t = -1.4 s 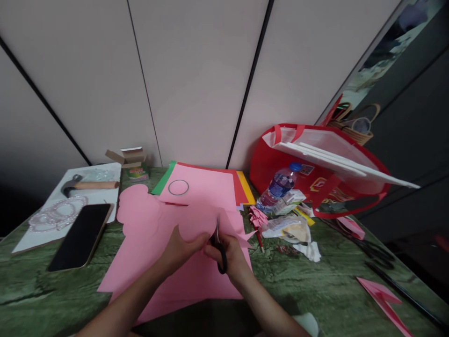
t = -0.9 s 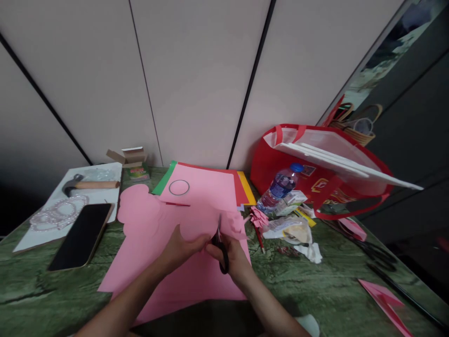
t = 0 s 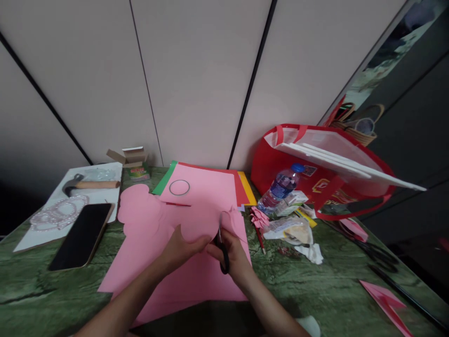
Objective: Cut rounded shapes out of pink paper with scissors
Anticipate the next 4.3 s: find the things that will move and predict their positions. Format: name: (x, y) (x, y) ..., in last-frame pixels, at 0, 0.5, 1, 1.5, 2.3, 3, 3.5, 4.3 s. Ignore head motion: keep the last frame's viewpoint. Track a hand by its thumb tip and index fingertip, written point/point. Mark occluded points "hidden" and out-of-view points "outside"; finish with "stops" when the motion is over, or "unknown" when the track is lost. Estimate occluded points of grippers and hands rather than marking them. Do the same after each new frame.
left hand: (209, 236)/(210, 225) (208, 236)/(209, 230) (207, 235)/(206, 236) (205, 234)/(205, 235) (203, 229)/(198, 237) (204, 230)/(199, 240) (209, 237)/(207, 231) (207, 238)/(205, 247)

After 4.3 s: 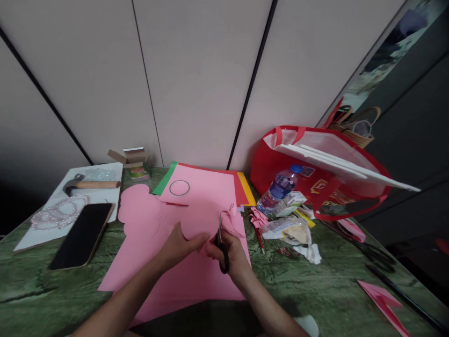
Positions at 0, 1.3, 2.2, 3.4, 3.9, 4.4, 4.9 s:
black-handled scissors: (221, 245) (222, 244) (221, 243) (222, 244) (223, 243) (243, 249) (211, 208)
pink paper circle: (200, 223) (200, 216) (201, 216) (202, 218) (201, 217) (171, 222) (159, 207)
left hand: (207, 237)/(205, 246) (205, 230)/(197, 243) (205, 228)/(194, 245) (206, 231)/(197, 247) (205, 228)/(194, 245) (195, 217)/(186, 233) (174, 205)/(174, 203)
right hand: (204, 247)/(211, 246) (206, 247)/(213, 248) (206, 247)/(213, 244) (205, 245)/(213, 246) (208, 242)/(216, 244) (229, 239)/(233, 222) (207, 213)/(215, 204)

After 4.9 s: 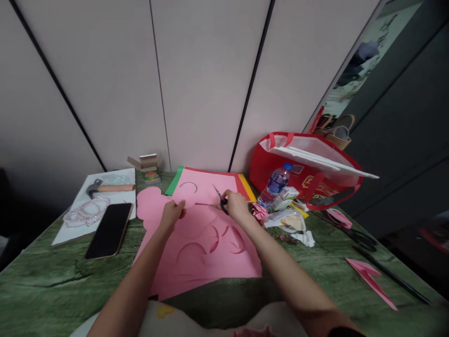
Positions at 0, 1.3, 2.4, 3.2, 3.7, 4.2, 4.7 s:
black-handled scissors: (222, 199) (190, 217) (184, 216) stops
pink paper offcuts: (223, 236) (224, 238) (233, 219) (203, 212) (218, 215) hidden hidden
left hand: (188, 201)/(187, 200) (192, 206)/(191, 206) (233, 255)/(222, 202) (201, 203)/(202, 203) (211, 219)/(215, 208) (223, 221)/(222, 225) (191, 193)/(189, 207)
right hand: (216, 206)/(223, 199) (201, 227)/(199, 218) (228, 211)/(223, 204) (205, 231)/(214, 201) (223, 211)/(209, 212) (210, 217)/(196, 223) (255, 208)/(252, 203)

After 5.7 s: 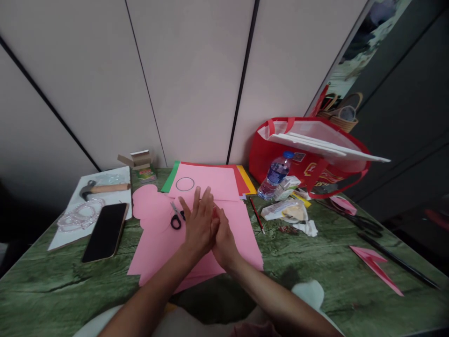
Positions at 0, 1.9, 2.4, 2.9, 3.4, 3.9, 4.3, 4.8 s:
black-handled scissors: (177, 217) (184, 213) (186, 216) (240, 213) (246, 217) (248, 219) (246, 220) (242, 223)
large pink paper sheet: (209, 256) (209, 256) (209, 256) (209, 256) (218, 229) (218, 229) stops
left hand: (218, 214)/(217, 193) (184, 222)/(181, 205) (187, 224)/(186, 215) (221, 254)/(223, 224) (207, 281)/(223, 233) (207, 275)/(221, 227) (207, 275)/(220, 227) (206, 220)/(204, 205)
right hand: (218, 210)/(208, 201) (336, 208)/(329, 203) (210, 223)/(206, 224) (237, 203)/(237, 203) (242, 208)/(238, 205) (242, 210)/(237, 207) (240, 211)/(236, 208) (237, 216)/(227, 214)

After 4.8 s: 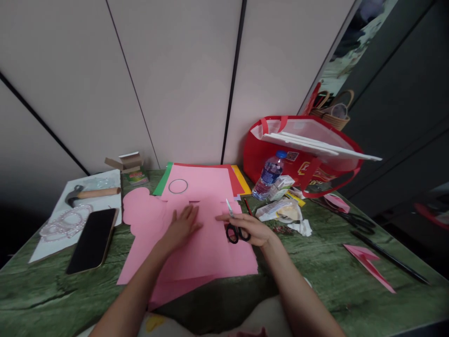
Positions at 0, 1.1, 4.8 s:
black-handled scissors: (235, 227) (238, 217) (221, 216)
large pink paper sheet: (203, 239) (187, 193) (190, 199)
left hand: (199, 224)/(197, 208) (186, 204)/(180, 202) (201, 219)/(205, 219)
right hand: (229, 221)/(220, 218) (237, 206)/(231, 202) (209, 212)/(214, 213)

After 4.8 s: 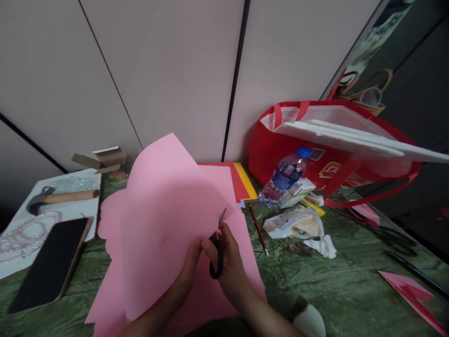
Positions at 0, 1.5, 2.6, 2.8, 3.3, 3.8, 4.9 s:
large pink paper sheet: (172, 220) (179, 217) (180, 218) (180, 218) (180, 218) (172, 222) (181, 214)
left hand: (192, 240)/(199, 238) (191, 238)/(191, 231) (199, 237)/(202, 236) (201, 237)/(205, 242) (204, 239)/(205, 260) (200, 237)/(204, 265) (202, 239)/(204, 243)
right hand: (201, 238)/(208, 236) (203, 240)/(212, 240) (206, 239)/(208, 241) (206, 237)/(207, 240) (207, 238)/(209, 242) (202, 243)/(204, 249) (202, 245)/(215, 245)

